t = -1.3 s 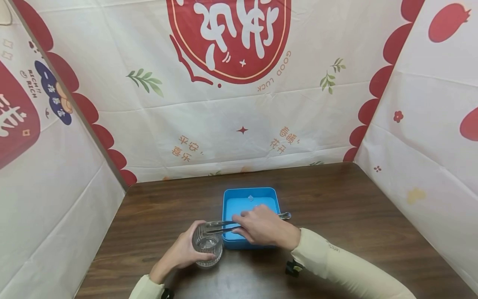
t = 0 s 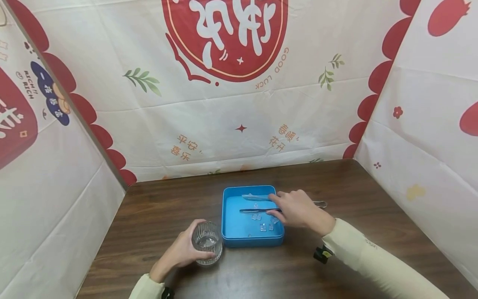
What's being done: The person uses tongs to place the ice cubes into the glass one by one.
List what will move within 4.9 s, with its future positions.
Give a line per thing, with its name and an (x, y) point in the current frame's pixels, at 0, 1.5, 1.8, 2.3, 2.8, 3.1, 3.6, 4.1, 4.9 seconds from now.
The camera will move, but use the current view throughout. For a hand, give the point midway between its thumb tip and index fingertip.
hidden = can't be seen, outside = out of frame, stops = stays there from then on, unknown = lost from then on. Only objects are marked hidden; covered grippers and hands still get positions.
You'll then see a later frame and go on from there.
right hand: (276, 206) (284, 214) (285, 215) (285, 216) (284, 217) (284, 217) (285, 215) (284, 214) (280, 210)

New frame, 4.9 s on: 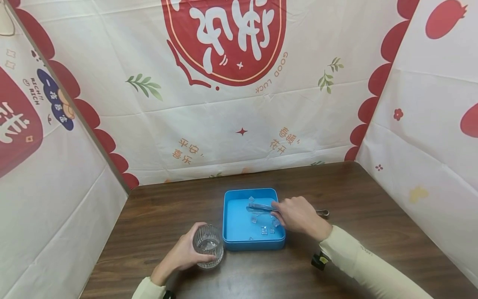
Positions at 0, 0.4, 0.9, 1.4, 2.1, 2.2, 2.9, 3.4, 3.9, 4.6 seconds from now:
metal tongs: (288, 211) (285, 211) (282, 208) (272, 209) (254, 217) (250, 219) (245, 227) (245, 227) (252, 222) (280, 213)
clear ice cube: (252, 207) (249, 206) (244, 201) (233, 204) (213, 217) (209, 219) (205, 229) (205, 231) hidden hidden
right hand: (281, 213) (279, 213) (276, 212) (266, 213) (248, 223) (245, 225) (241, 233) (241, 234) (248, 229) (274, 218)

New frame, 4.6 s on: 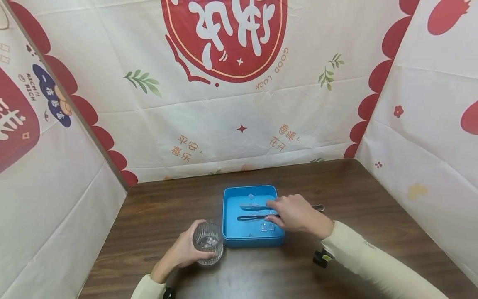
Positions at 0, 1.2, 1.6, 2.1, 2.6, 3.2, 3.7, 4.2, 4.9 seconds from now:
clear ice cube: hidden hidden hidden hidden (248, 224) (248, 223) (248, 222) (248, 218) (245, 207)

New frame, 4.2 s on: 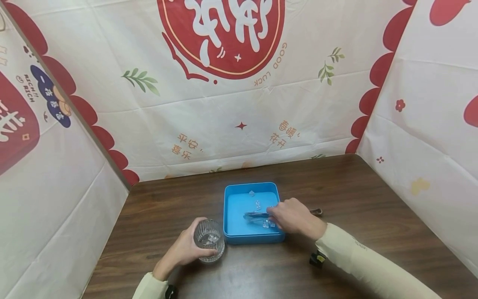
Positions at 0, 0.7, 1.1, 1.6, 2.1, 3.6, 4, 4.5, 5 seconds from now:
metal tongs: (283, 213) (282, 209) (280, 208) (274, 206) (264, 207) (247, 217) (247, 220) (247, 221) (265, 209)
clear ice cube: (249, 216) (246, 205) (242, 203) (234, 202) (223, 206) (206, 219) (205, 223) hidden hidden
right hand: (278, 219) (276, 212) (274, 210) (267, 209) (258, 211) (243, 222) (242, 225) (243, 226) (258, 212)

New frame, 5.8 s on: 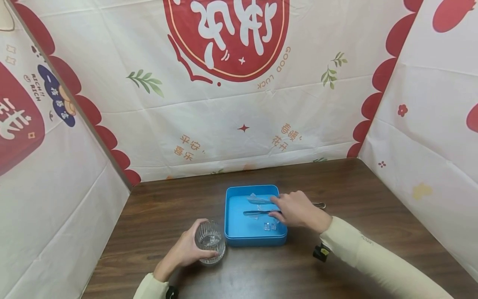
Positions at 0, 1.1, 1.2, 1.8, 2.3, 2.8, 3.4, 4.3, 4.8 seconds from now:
metal tongs: (284, 206) (286, 210) (286, 210) (287, 210) (289, 206) (288, 203) (287, 197) (278, 198) (263, 201)
clear ice cube: (256, 217) (256, 214) (255, 214) (255, 211) (255, 204) (252, 199) (249, 192) (239, 193) (223, 200)
right hand: (278, 210) (282, 216) (282, 216) (282, 214) (284, 209) (282, 206) (281, 202) (273, 202) (258, 208)

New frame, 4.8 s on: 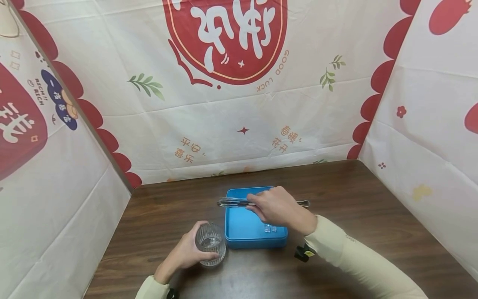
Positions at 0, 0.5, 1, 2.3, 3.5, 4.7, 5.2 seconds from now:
metal tongs: (263, 203) (250, 214) (248, 217) (258, 215) (296, 212) stops
clear ice cube: (223, 202) (209, 216) (207, 221) hidden hidden hidden hidden
right hand: (258, 209) (245, 220) (243, 224) (254, 222) (291, 219) stops

